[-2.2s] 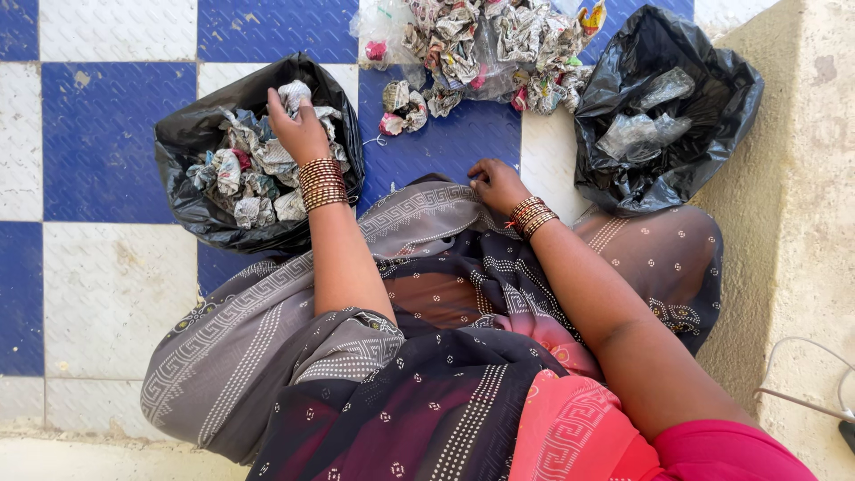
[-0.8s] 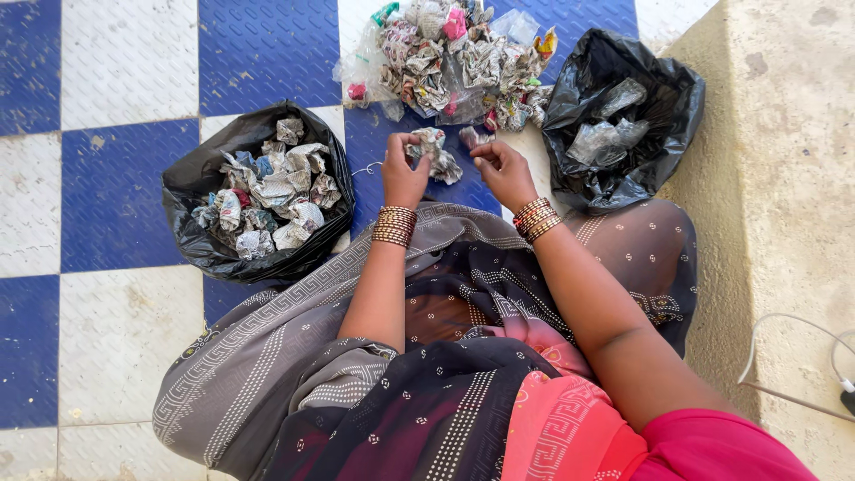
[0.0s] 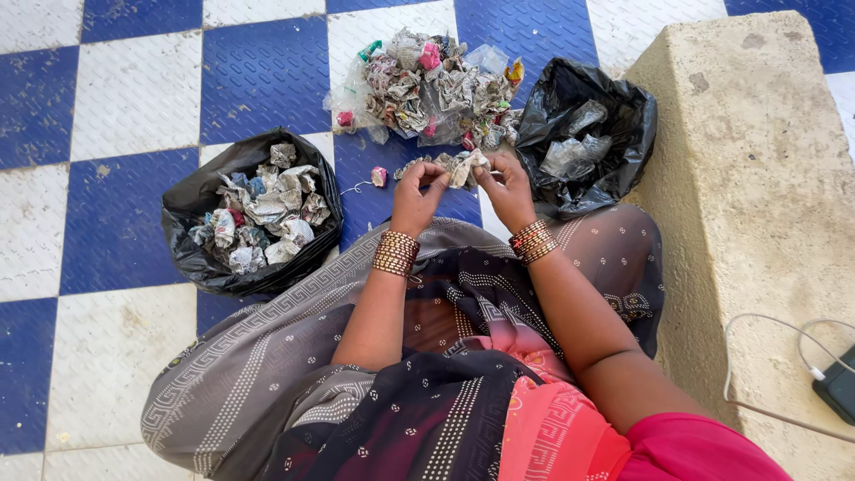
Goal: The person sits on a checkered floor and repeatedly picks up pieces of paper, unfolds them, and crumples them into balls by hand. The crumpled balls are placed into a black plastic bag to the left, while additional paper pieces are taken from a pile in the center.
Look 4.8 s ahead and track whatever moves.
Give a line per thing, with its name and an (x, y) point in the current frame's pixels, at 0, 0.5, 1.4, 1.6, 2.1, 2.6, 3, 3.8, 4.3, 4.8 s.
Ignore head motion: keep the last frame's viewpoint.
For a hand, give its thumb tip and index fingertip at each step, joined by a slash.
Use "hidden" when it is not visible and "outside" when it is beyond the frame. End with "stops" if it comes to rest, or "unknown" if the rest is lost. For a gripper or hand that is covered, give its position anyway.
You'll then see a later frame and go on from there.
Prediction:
newspaper piece with blue print: (465, 167) (453, 176) (451, 169) (451, 186) (452, 183) (462, 183) (436, 184) (426, 185) stops
left hand: (450, 178)/(442, 170) (438, 179)/(433, 174) (428, 170)/(423, 151) (437, 175)/(436, 154) (407, 173)/(402, 162) (455, 204)/(432, 168) (380, 165)/(391, 167) (348, 165)/(356, 166) stops
right hand: (475, 170)/(476, 166) (477, 168)/(480, 165) (470, 177)/(482, 153) (466, 181)/(466, 157) (496, 153)/(483, 148) (494, 153)/(479, 148) (489, 156)/(476, 156) (490, 154)/(480, 165) stops

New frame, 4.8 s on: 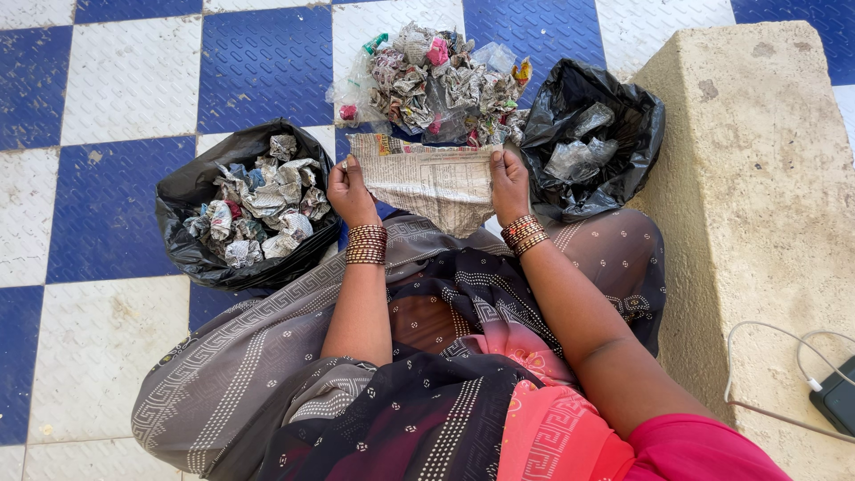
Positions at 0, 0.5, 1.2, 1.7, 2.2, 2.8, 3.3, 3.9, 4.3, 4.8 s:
newspaper piece with blue print: (429, 180) (427, 171) (427, 170) (430, 171) (434, 160) (455, 178) (467, 181) (433, 190) (439, 193) (464, 178)
left hand: (349, 157)/(360, 166) (349, 157)/(361, 168) (337, 162)/(352, 151) (386, 169)/(412, 165) (419, 170)/(408, 158) (421, 197)/(436, 166) (442, 189)/(447, 158) (426, 184)/(425, 173) (428, 187)/(431, 173) (444, 182)/(444, 166)
right hand: (495, 153)/(485, 166) (492, 154)/(482, 151) (465, 177)/(469, 158) (466, 175)/(469, 160) (473, 168)/(474, 157) (476, 164)/(466, 161) (476, 173)/(477, 161) (449, 196)/(437, 180) (448, 195)/(448, 167) (481, 169)/(486, 162)

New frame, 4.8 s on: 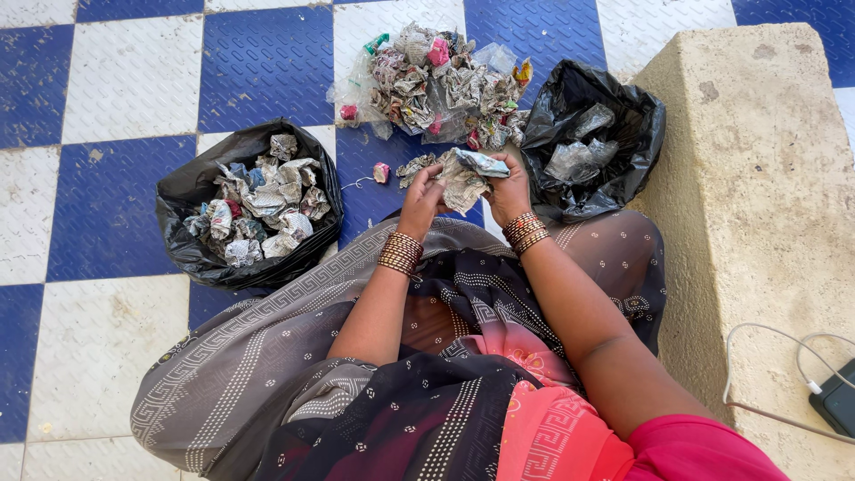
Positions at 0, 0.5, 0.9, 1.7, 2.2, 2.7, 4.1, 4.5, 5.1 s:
newspaper piece with blue print: (466, 178) (456, 177) (441, 179) (463, 190) (443, 185) (462, 180) (450, 179) (467, 181) (438, 184)
left hand: (446, 181)/(446, 165) (450, 188)/(436, 170) (436, 182)/(420, 155) (451, 180)/(447, 164) (437, 183)/(432, 175) (454, 189)/(456, 174) (450, 186)/(439, 176) (462, 186)/(461, 185) (431, 184)/(432, 174)
right hand: (483, 169)/(488, 161) (465, 180)/(464, 172) (454, 185)/(449, 169) (465, 187)/(469, 183) (448, 193)/(447, 170) (465, 182)/(467, 163) (459, 180)/(454, 169) (472, 175)/(468, 165) (442, 199)/(439, 171)

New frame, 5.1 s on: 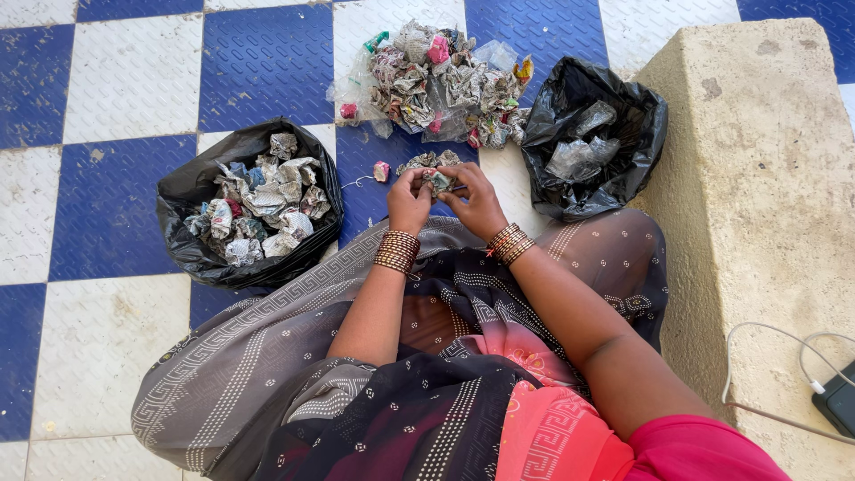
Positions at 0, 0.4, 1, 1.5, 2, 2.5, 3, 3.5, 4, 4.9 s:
newspaper piece with blue print: (438, 182) (433, 187) (445, 179) (441, 185) (451, 177) (450, 181) (454, 181) (448, 184) (353, 162) (282, 145)
left hand: (431, 182)/(432, 172) (431, 181)/(430, 180) (454, 188)/(443, 165) (437, 179)/(434, 181) (450, 183)/(446, 168) (449, 185)/(442, 183) (452, 185)/(441, 182) (445, 187)/(438, 187) (352, 164)/(340, 158) (305, 155)/(296, 150)
right hand: (442, 196)/(439, 168) (437, 204)/(429, 167) (457, 177)/(453, 174) (446, 188)/(440, 172) (455, 181)/(450, 171) (455, 184)/(453, 181) (457, 184)/(455, 182) (453, 188)/(451, 180) (448, 198)/(447, 189) (449, 196)/(445, 191)

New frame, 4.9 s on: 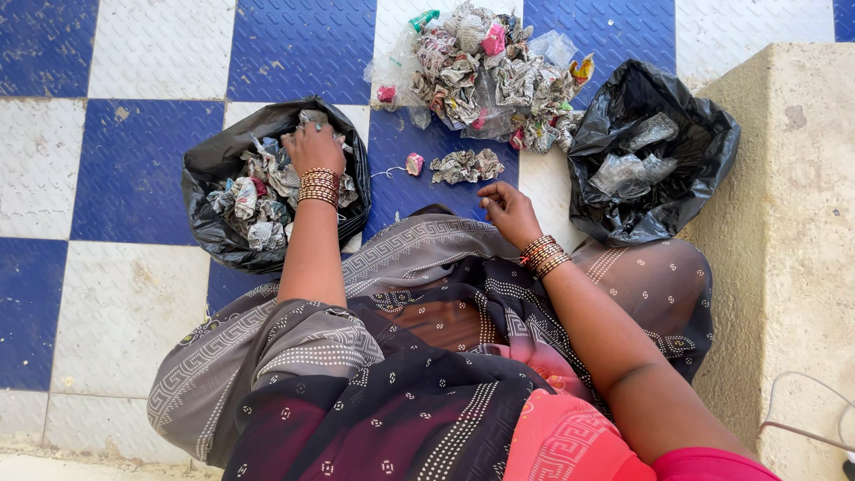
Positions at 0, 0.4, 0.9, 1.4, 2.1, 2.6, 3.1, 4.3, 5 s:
newspaper piece with portrait photos: (460, 166) (460, 166) (466, 168) (495, 177) (543, 190) (504, 203) (501, 205) (488, 192) (488, 204)
left hand: (338, 139)/(328, 132) (384, 141)/(367, 127) (464, 184)/(463, 172) (479, 194)/(486, 184) (506, 203)/(505, 196) (494, 215)/(487, 195) (470, 187)/(469, 187) (422, 165)/(423, 167) (452, 178)/(443, 173)
right hand: (486, 202)/(482, 195) (487, 195)/(483, 191) (494, 192)/(489, 187) (498, 189)/(516, 164) (571, 173)/(569, 166) (518, 185)/(521, 182) (538, 174)/(528, 177) (562, 162)/(551, 161) (558, 174)/(550, 163)

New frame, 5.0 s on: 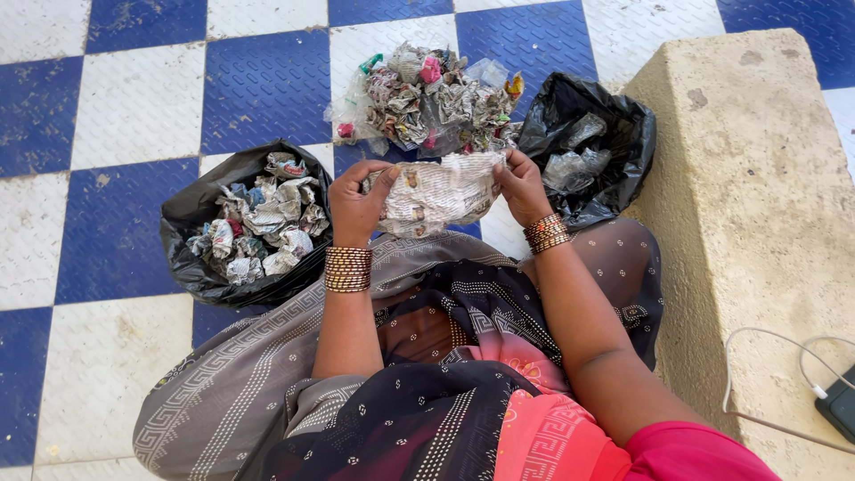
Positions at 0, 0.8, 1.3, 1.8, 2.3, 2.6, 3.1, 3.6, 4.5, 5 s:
newspaper piece with portrait photos: (436, 192) (445, 186) (440, 202) (457, 220) (474, 224) (488, 211) (503, 186) (473, 188) (476, 226) (512, 200)
left hand: (397, 169)/(390, 168) (369, 163)/(358, 176) (434, 183)/(431, 183) (461, 189)/(455, 197) (484, 216)/(472, 216) (481, 218)/(468, 219) (444, 195)/(436, 196) (397, 165)/(397, 166) (484, 226)/(472, 213) (465, 225)/(456, 216)
right hand: (498, 163)/(492, 156) (530, 147)/(518, 152) (518, 155)/(524, 147) (460, 213)/(470, 195) (483, 181)/(486, 178) (525, 155)/(526, 157) (575, 138)/(573, 144) (558, 143)/(558, 149) (495, 173)/(492, 172) (582, 138)/(577, 142)

